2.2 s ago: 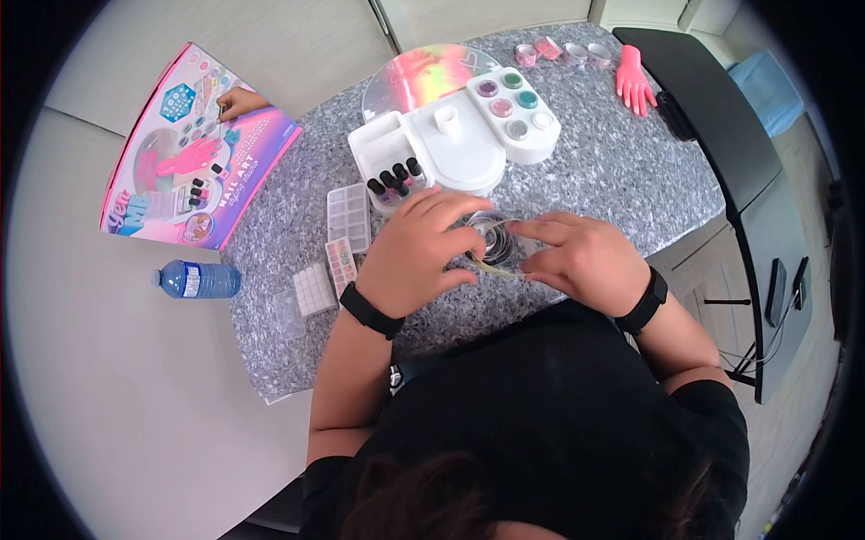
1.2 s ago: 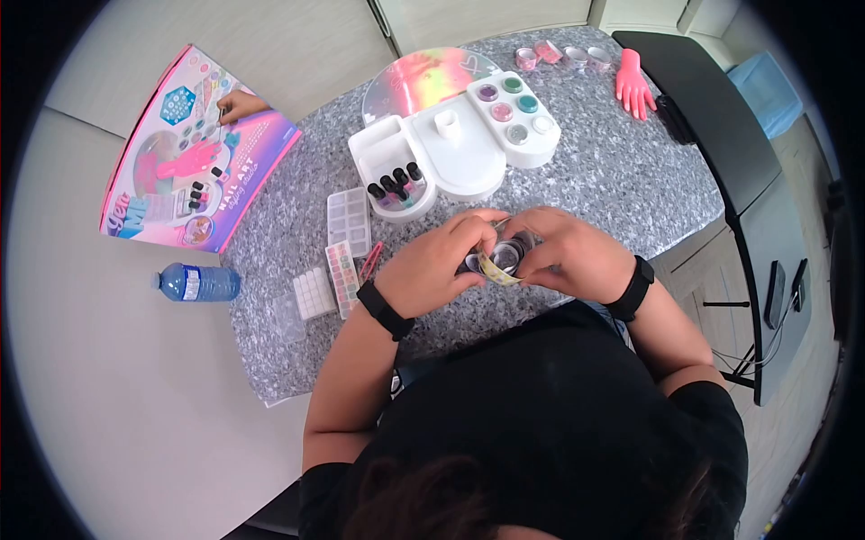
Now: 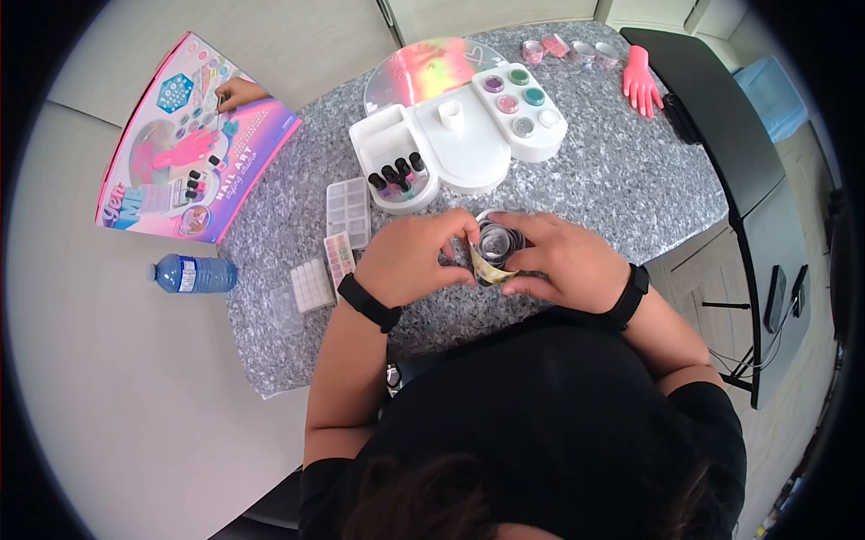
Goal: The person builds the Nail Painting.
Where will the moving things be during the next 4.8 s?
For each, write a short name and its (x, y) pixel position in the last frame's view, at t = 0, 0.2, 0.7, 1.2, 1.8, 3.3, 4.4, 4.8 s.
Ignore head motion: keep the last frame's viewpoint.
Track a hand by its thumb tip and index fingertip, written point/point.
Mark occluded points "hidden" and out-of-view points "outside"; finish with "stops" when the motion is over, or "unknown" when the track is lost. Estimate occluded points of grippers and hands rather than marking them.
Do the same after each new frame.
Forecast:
yellow sticker roll: (493, 256) (491, 253) (487, 252) (489, 237) (498, 233) (490, 238) (473, 193) (366, 152)
left hand: (473, 282)/(467, 238) (481, 282)/(469, 237) (471, 255)/(458, 230) (475, 268)/(459, 228) (490, 266)/(490, 221) (487, 266)/(477, 252) (474, 229)/(460, 214) (370, 170)/(367, 158)
right hand: (513, 282)/(515, 268) (513, 279)/(517, 267) (518, 285)/(523, 274) (541, 254)/(524, 244) (529, 243)/(522, 238) (533, 271)/(519, 257) (506, 215)/(502, 168) (383, 173)/(359, 111)

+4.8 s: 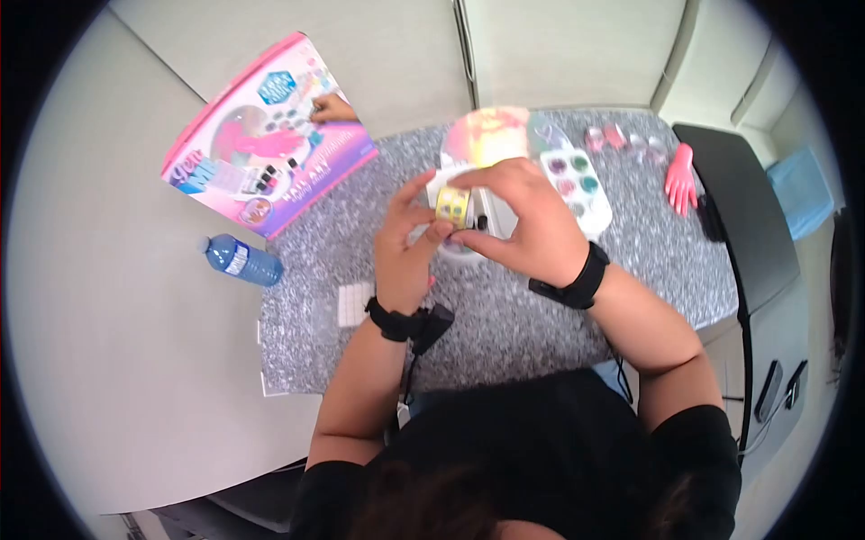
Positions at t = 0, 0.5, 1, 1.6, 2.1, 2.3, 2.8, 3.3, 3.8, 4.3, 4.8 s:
small pink sticker roll: (595, 139) (595, 139) (595, 139) (595, 139) (595, 139) (592, 148) (561, 195) (510, 302) (510, 302) (510, 302) (504, 297)
pink patterned sticker roll: (615, 136) (615, 136) (612, 136) (609, 135) (604, 136) (603, 134) (560, 166) (513, 269) (508, 279) (514, 308) (508, 295)
left hand: (448, 221)/(447, 209) (418, 198)/(412, 189) (428, 204)/(420, 194) (435, 210)/(434, 198) (439, 212)/(437, 201) (435, 212)/(437, 199) (435, 216)/(435, 206) (496, 257)/(502, 247) (494, 286)/(504, 260) (492, 320)/(497, 303) (501, 321)/(503, 296)
right hand: (463, 228)/(459, 172) (451, 204)/(454, 187) (565, 114)/(571, 98) (609, 133)/(604, 125) (605, 138)/(598, 134) (601, 137)/(599, 134) (572, 182)/(566, 175) (522, 276)/(513, 269) (528, 278)/(521, 257) (538, 311)/(531, 302) (535, 307)/(529, 297)

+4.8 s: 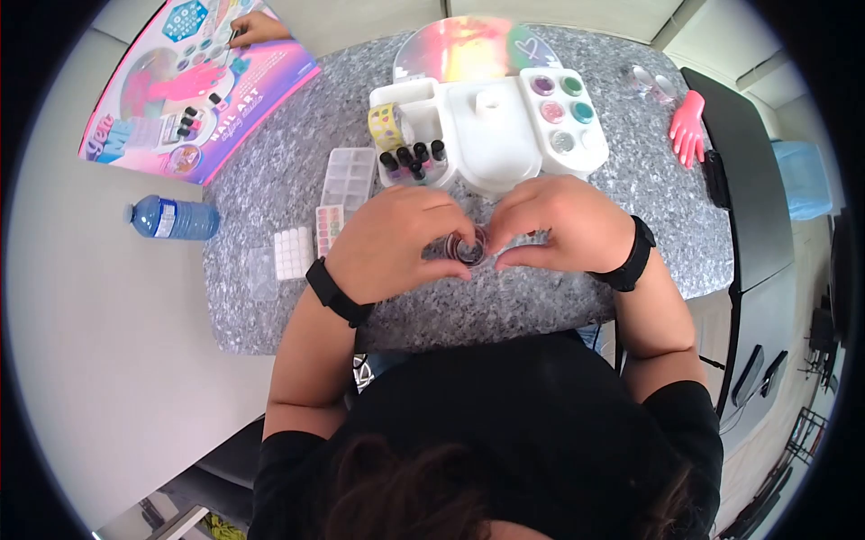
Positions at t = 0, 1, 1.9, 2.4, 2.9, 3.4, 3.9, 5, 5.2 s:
white patterned sticker roll: (641, 78) hidden (477, 263) (469, 266) (465, 256) (467, 239) (461, 250) hidden hidden
pale lilac sticker roll: (664, 88) (664, 88) (664, 88) (664, 88) (664, 88) (664, 88) (664, 88) (518, 206) (491, 228)
left hand: (462, 277)/(464, 246) (464, 238)/(442, 228) (451, 252)/(458, 242) (423, 244)/(430, 237) (460, 288)/(454, 234) (463, 280)/(467, 196) (461, 279)/(464, 185) (473, 269)/(479, 239) (453, 254)/(446, 231)
right hand: (505, 265)/(498, 251) (658, 110)/(654, 107) (498, 285)/(501, 268) (497, 281)/(504, 268) (491, 288)/(490, 276) (495, 289)/(485, 280) (495, 288)/(485, 278) (498, 278)/(498, 263) (511, 267)/(518, 254)

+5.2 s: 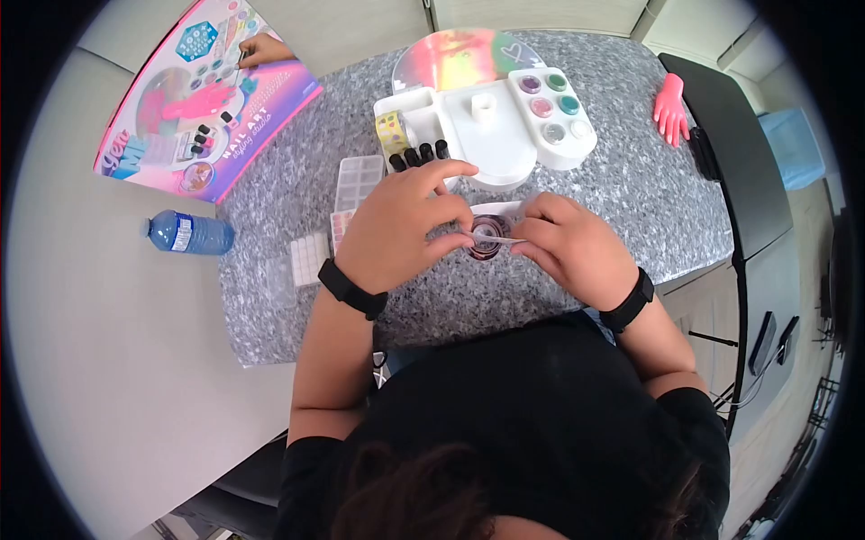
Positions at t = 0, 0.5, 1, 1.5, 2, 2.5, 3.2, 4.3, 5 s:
small pink sticker roll: (485, 234) (485, 234) (469, 258) (477, 255) hidden hidden hidden hidden hidden
pink patterned sticker roll: (485, 247) (485, 247) (469, 262) (476, 260) hidden hidden hidden hidden hidden
pale lilac sticker roll: (496, 227) (486, 230) (474, 258) (479, 257) (477, 256) (487, 205) (458, 144) (417, 115) (417, 115)
clear compartment case: (359, 182) (359, 182) (359, 182) (359, 182) (359, 182) (359, 182) (359, 182) (319, 133) (394, 78)
left hand: (464, 243)/(455, 221) (455, 240)/(444, 217) (460, 256)/(442, 232) (466, 241)/(465, 226) (466, 231)/(469, 221) (462, 208)/(466, 160) (420, 164)/(383, 131) (346, 148)/(291, 105) (309, 269)/(274, 221)
right hand: (519, 249)/(523, 237) (514, 261)/(517, 246) (507, 276)/(502, 259) (508, 245)/(499, 227) (497, 271)/(491, 235) (495, 225)/(506, 145) (459, 169)/(452, 114) (389, 117)/(376, 77) (409, 81)/(393, 57)

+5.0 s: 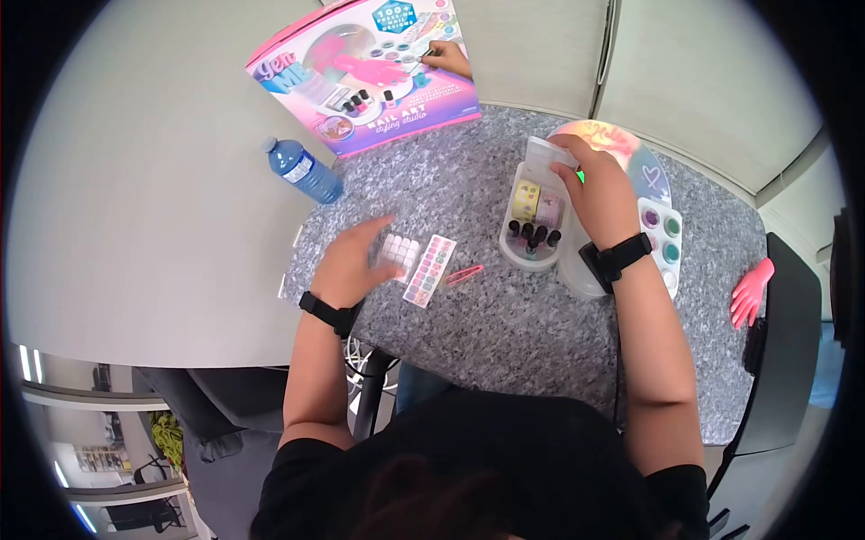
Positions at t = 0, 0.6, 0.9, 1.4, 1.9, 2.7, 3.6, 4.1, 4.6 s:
white press-on nail sheet: (397, 256) (409, 231) (459, 228) (556, 171) hidden hidden hidden hidden hidden
transparent adhesive tab sheet: (364, 259) (364, 259) (364, 259) (364, 259) (365, 263) (558, 168) hidden hidden hidden
colorful press-on nail sheet: (428, 271) (428, 271) (428, 271) (428, 271) (428, 271) (428, 271) (525, 204) (540, 180) (538, 170)
left hand: (393, 264)/(386, 209) (401, 248)/(408, 208) (452, 243)/(429, 183) (377, 283)/(351, 237) (367, 272)/(345, 234) (420, 278)/(417, 212) (453, 255)/(442, 202) (444, 281)/(440, 265) (441, 286)/(440, 255)
right hand: (558, 163)/(556, 135) (524, 186)/(512, 151) (493, 236)/(475, 216) (565, 167)/(562, 153) (559, 171)/(552, 162) (567, 160)/(568, 149) (536, 207)/(532, 195) (553, 179)/(551, 167) (477, 283)/(476, 275)

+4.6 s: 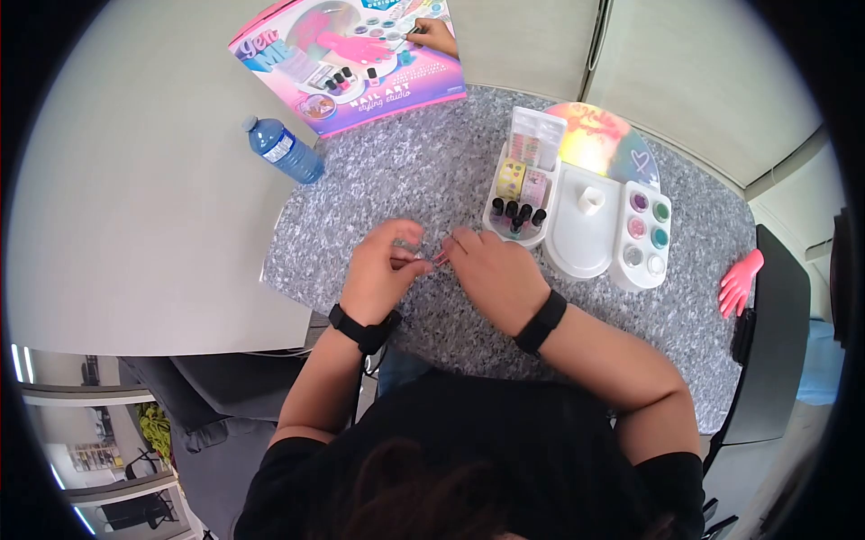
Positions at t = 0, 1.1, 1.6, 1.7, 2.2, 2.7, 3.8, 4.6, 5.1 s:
pink tweezers: (435, 261) (437, 248) (438, 252) (445, 242) (559, 164) stops
pink practice hand: (739, 282) (739, 282) (739, 282) (739, 282) (739, 282) (739, 282) (706, 218) (602, 197) (597, 208)
left hand: (422, 266)/(421, 235) (410, 256)/(372, 224) (438, 259)/(388, 207) (443, 253)/(381, 194) (473, 142)/(474, 128) (493, 186)/(495, 159) (491, 205)/(503, 160) stops
right hand: (460, 263)/(459, 255) (464, 250)/(462, 235) (457, 257)/(456, 248) (457, 252)/(457, 239) (569, 163)/(574, 160) (565, 171)/(570, 172) (715, 248)/(718, 232) (599, 249)/(602, 193) (598, 254)/(609, 205)

